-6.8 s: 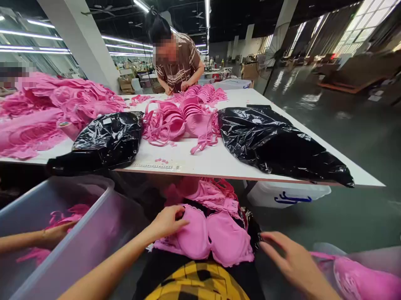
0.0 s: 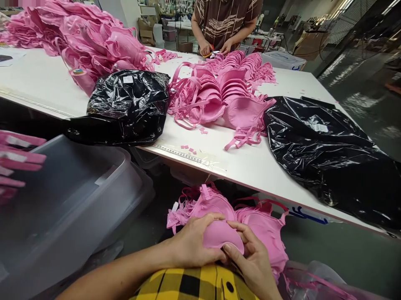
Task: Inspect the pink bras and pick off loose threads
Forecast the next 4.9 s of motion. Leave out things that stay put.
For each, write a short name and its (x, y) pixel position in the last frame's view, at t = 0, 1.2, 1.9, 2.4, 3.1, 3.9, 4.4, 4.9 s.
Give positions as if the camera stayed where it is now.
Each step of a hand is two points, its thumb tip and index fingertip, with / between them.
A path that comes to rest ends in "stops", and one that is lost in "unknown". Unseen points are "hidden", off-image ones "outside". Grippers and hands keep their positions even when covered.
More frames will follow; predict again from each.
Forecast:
pink padded bra: (237, 220) (237, 220) (237, 220) (237, 220) (227, 223) (220, 217) (221, 218) (222, 215)
pink oval foam pad: (222, 237) (212, 241) (209, 236) (203, 238) (195, 211) (196, 211) (198, 214) (199, 219)
left hand: (225, 259)/(226, 219) (209, 247)/(210, 253) (207, 237)/(206, 236) (210, 238)/(213, 237) (184, 216)/(194, 212) (184, 221)/(192, 216) (187, 223)/(191, 220) (188, 225)/(197, 224)
right hand: (226, 240)/(229, 224) (218, 241)/(216, 245) (212, 239)/(205, 233) (209, 240)/(202, 233) (203, 208)/(206, 220) (204, 209)/(207, 221) (202, 211)/(207, 223) (203, 217)/(208, 229)

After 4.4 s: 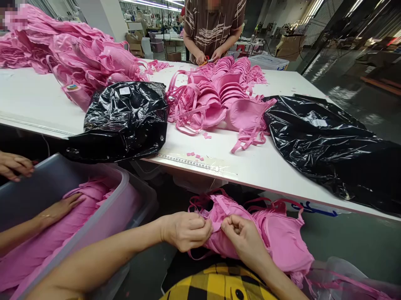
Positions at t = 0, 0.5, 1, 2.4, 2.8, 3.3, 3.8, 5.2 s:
pink padded bra: (254, 231) (254, 230) (253, 229) (251, 229) (253, 231) (253, 232) (249, 232) (248, 236)
left hand: (205, 237)/(209, 233) (207, 240)/(216, 237) (208, 234)/(217, 232) (219, 231)/(222, 227) (219, 229)/(224, 229) (213, 229)/(222, 229) (210, 235)/(221, 237) (219, 242)/(223, 239)
right hand: (220, 222)/(226, 234) (222, 228)/(228, 240) (220, 217)/(228, 226) (226, 229)/(227, 240) (225, 232)/(226, 239) (225, 230)/(225, 239) (227, 227)/(228, 236) (228, 238)/(227, 247)

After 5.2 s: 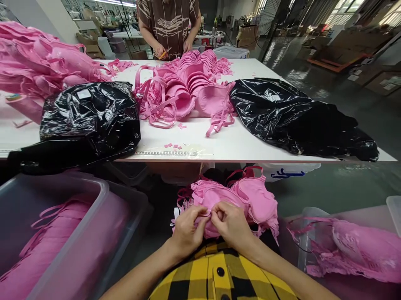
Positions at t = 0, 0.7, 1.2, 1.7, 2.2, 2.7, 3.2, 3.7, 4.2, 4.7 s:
pink padded bra: (231, 205) (232, 208) (231, 207) (232, 208) (232, 201) (237, 202) (234, 209) (229, 209) (233, 216) (236, 212)
left hand: (206, 216)/(209, 212) (205, 224)/(213, 219) (207, 217)/(210, 216) (208, 216)/(211, 219) (207, 207)/(207, 206) (209, 212)/(214, 212) (210, 213)/(216, 214) (210, 204)/(213, 203) (217, 209)/(219, 205) (217, 211)/(222, 215)
right hand: (215, 212)/(215, 220) (214, 219)/(215, 228) (214, 217)/(215, 227) (208, 198)/(212, 206) (220, 209)/(216, 214) (220, 212)/(216, 218) (231, 196)/(231, 192) (227, 186)/(225, 187) (222, 201)/(217, 208) (232, 199)/(233, 197)

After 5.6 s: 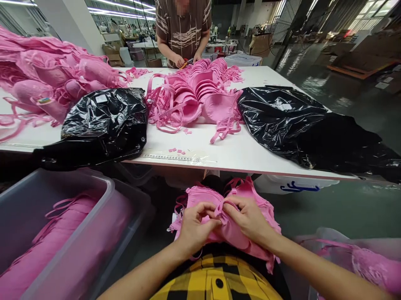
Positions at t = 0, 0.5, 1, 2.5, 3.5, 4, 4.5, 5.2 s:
pink padded bra: (232, 220) (233, 223) (227, 223) (236, 225) (234, 226) (231, 226) (236, 226) (237, 235)
left hand: (220, 221)/(217, 212) (223, 224)/(215, 211) (222, 229)/(210, 223) (223, 238)/(215, 227) (217, 245)/(207, 244) (209, 232)/(207, 220) (214, 228)/(212, 214) (209, 228)/(207, 224)
right hand: (224, 203)/(226, 217) (223, 209)/(218, 220) (230, 215)/(223, 214) (225, 232)/(222, 239) (224, 252)/(219, 258) (249, 220)/(258, 235) (248, 215)/(249, 219) (242, 219)/(238, 222)

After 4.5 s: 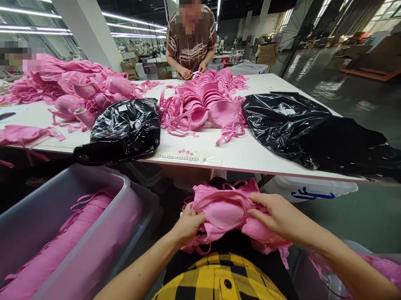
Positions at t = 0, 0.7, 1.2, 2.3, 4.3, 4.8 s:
pink padded bra: (238, 217) (237, 227) (234, 224) (242, 221) hidden hidden
left hand: (217, 217)/(217, 206) (213, 219)/(212, 216) (210, 213)/(208, 209) (208, 210)/(212, 205) unknown
right hand: (250, 207)/(250, 212) (245, 213)/(242, 217) (238, 211)/(234, 208) (265, 215)/(267, 211) unknown

